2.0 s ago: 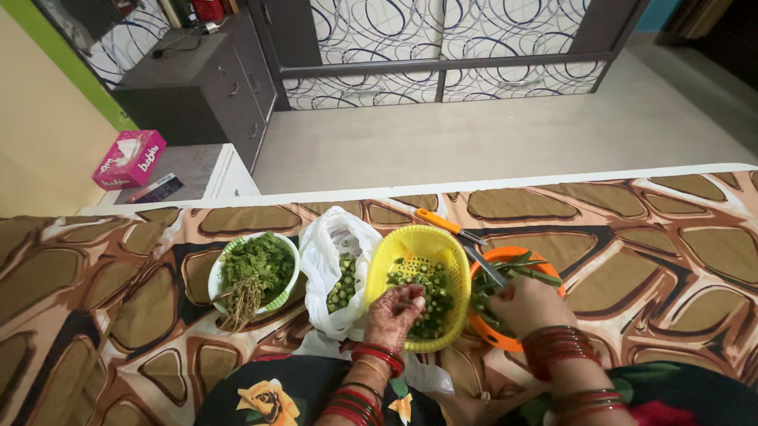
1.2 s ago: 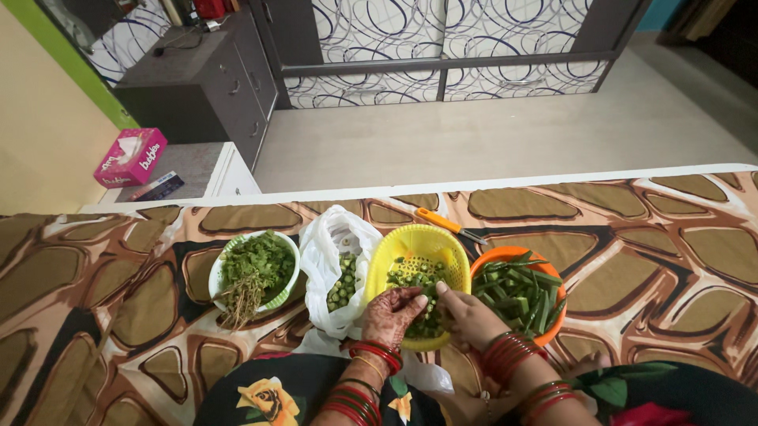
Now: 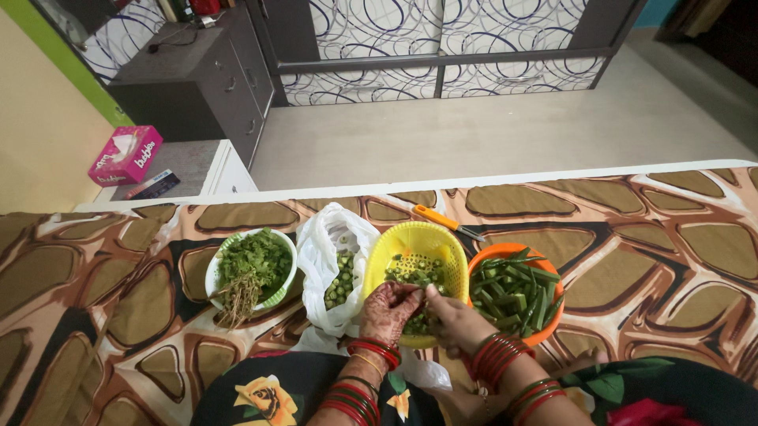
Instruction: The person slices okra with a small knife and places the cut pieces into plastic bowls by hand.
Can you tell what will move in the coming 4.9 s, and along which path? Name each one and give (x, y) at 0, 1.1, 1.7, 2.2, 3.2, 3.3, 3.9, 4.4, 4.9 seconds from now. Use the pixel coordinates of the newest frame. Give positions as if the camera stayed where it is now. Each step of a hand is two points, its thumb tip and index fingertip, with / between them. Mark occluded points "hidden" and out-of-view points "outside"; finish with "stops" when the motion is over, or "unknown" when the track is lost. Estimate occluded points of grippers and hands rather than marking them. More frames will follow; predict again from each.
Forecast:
small knife with red handle: (430, 296) (471, 282) (475, 270) (475, 261) (431, 298) (429, 298) (503, 266) (476, 264) (431, 291)
green okra pod: hidden hidden hidden (439, 286) (425, 293) (423, 293) hidden hidden hidden
green okra pod: hidden hidden hidden hidden hidden hidden hidden (458, 287) (424, 291)
left hand: (418, 295)/(415, 290) (415, 296)/(414, 287) (431, 310)/(430, 292) (442, 291)/(438, 283) (421, 298)/(421, 292) (422, 297)/(421, 292) (419, 299)/(415, 286) (430, 298)/(427, 290) (417, 292)/(419, 288)
right hand: (430, 287)/(429, 317) (465, 309)/(486, 317) (470, 296)/(485, 291) (476, 272)/(485, 288) (433, 288)/(440, 317) (431, 287)/(442, 319) (502, 300)/(521, 289) (467, 296)/(482, 289) (432, 288)/(429, 311)

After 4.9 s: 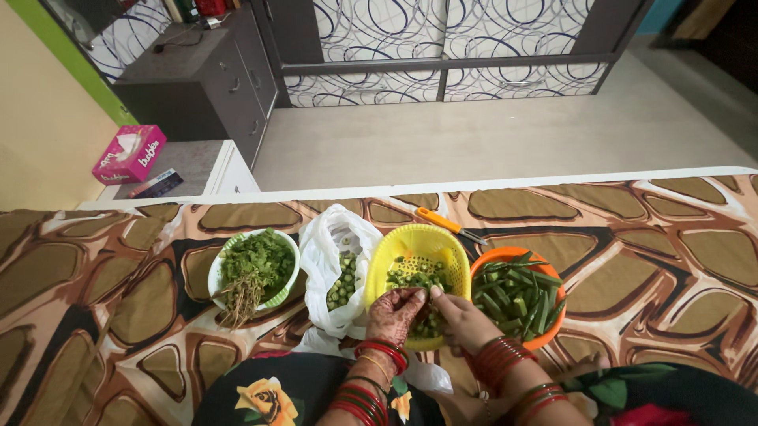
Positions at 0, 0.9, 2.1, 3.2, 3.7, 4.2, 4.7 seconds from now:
small knife with red handle: (435, 293) (428, 299) (453, 279) (439, 291) (436, 293) (436, 298) (495, 286)
right hand: (435, 290)/(432, 313) (431, 290)/(441, 324) (450, 283)/(448, 293) (442, 283)/(452, 318) (438, 286)/(447, 318) (439, 290)/(448, 325) (493, 309)/(516, 308)

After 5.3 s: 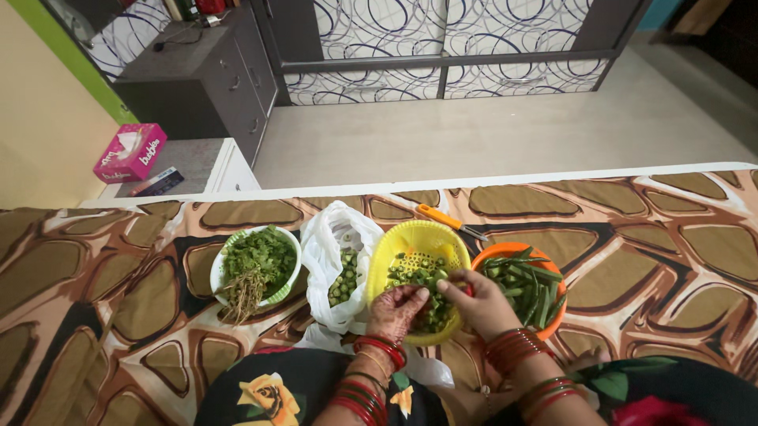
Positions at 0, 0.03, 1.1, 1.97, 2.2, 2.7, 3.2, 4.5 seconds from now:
small knife with red handle: (454, 279) (453, 281) (430, 296) (502, 261) (484, 274) (444, 288) (433, 295) (529, 259)
green okra pod: hidden hidden hidden hidden (455, 285) (430, 287) (423, 291) hidden
left hand: (422, 293)/(425, 290) (423, 293)/(425, 289) (425, 294)/(424, 289) (422, 295)/(417, 285) (426, 294)/(424, 284) (416, 291)/(410, 287) (416, 291)/(408, 289) (424, 304)/(413, 284)
right hand: (445, 286)/(444, 284) (444, 286)/(442, 288) (432, 286)/(441, 318) (506, 288)/(514, 281) (469, 279)/(475, 274) (443, 284)/(439, 307) (436, 285)/(441, 317) (537, 282)/(543, 273)

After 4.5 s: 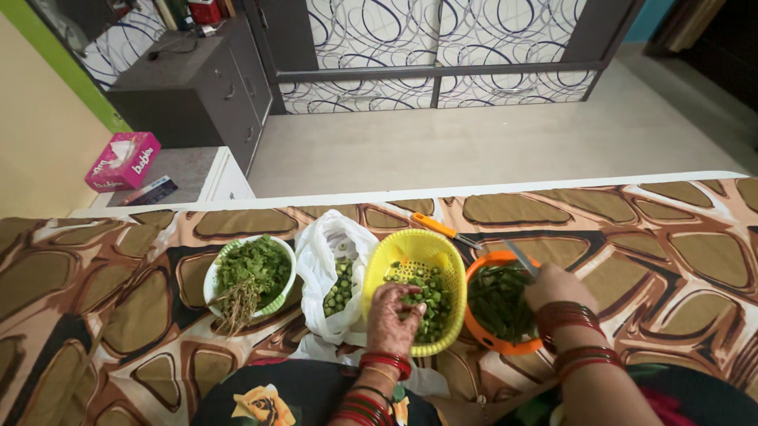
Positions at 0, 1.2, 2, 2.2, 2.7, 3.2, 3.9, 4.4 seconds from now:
small knife with red handle: (526, 263) (459, 282) (440, 288) (439, 290) (435, 293) (428, 297) (436, 295) (498, 268)
left hand: (422, 307)/(411, 288) (405, 290)/(407, 292) (408, 291)/(410, 295) (409, 290)/(411, 295) (412, 293)/(414, 297) (418, 294)/(417, 292) (418, 299)/(412, 289) (411, 293)/(408, 285)
right hand: (534, 285)/(540, 277) (460, 276)/(453, 305) (442, 282)/(452, 314) (440, 284)/(444, 315) (436, 285)/(443, 319) (430, 289)/(438, 322) (437, 288)/(446, 324) (516, 294)/(513, 285)

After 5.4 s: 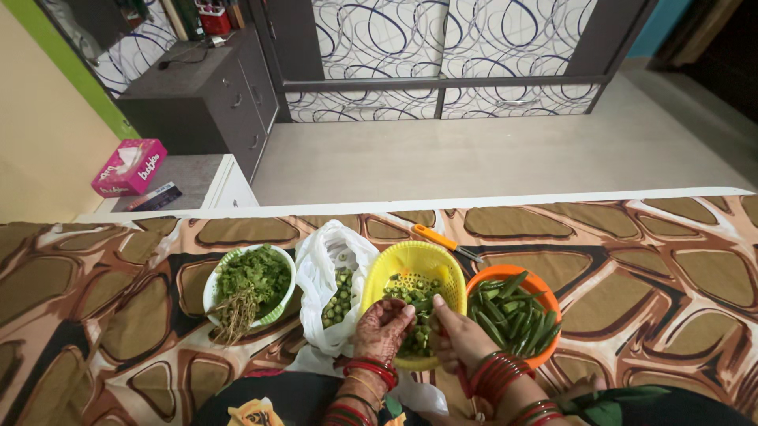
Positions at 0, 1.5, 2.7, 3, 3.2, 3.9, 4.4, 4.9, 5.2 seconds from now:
small knife with red handle: (435, 305) (429, 322) (461, 298) (446, 298) (444, 302) (436, 307) (434, 311) (429, 314) (425, 315)
green okra pod: hidden hidden (433, 301) (428, 303) (427, 303) (425, 307) (424, 310) stops
left hand: (409, 312)/(402, 307) (414, 320)/(405, 311) (416, 312)/(419, 311) stops
right hand: (439, 298)/(442, 332) (432, 310)/(434, 342) (447, 301)/(449, 299) (449, 296)/(448, 327) (447, 298)/(452, 331) (440, 301)/(447, 335) (436, 304)/(444, 338) stops

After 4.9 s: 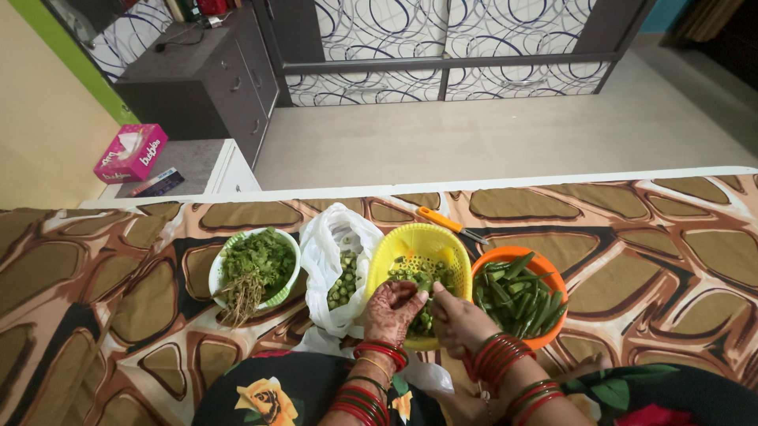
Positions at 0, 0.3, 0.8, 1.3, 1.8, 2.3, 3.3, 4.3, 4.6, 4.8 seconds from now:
small knife with red handle: (434, 293) (430, 295) (428, 297) (463, 279) (501, 253) (453, 283) (440, 287) (433, 291) (428, 294) (427, 296)
green okra pod: hidden hidden hidden hidden (499, 274) (431, 283) (429, 286) (427, 288) (423, 290) (422, 292)
right hand: (436, 286)/(445, 319) (433, 286)/(443, 319) (432, 287)/(443, 320) (460, 279)/(470, 296) (494, 281)/(509, 275) (443, 285)/(444, 301) (441, 280)/(447, 313) (435, 283)/(446, 316) (431, 285)/(439, 317) (432, 288)/(440, 318)

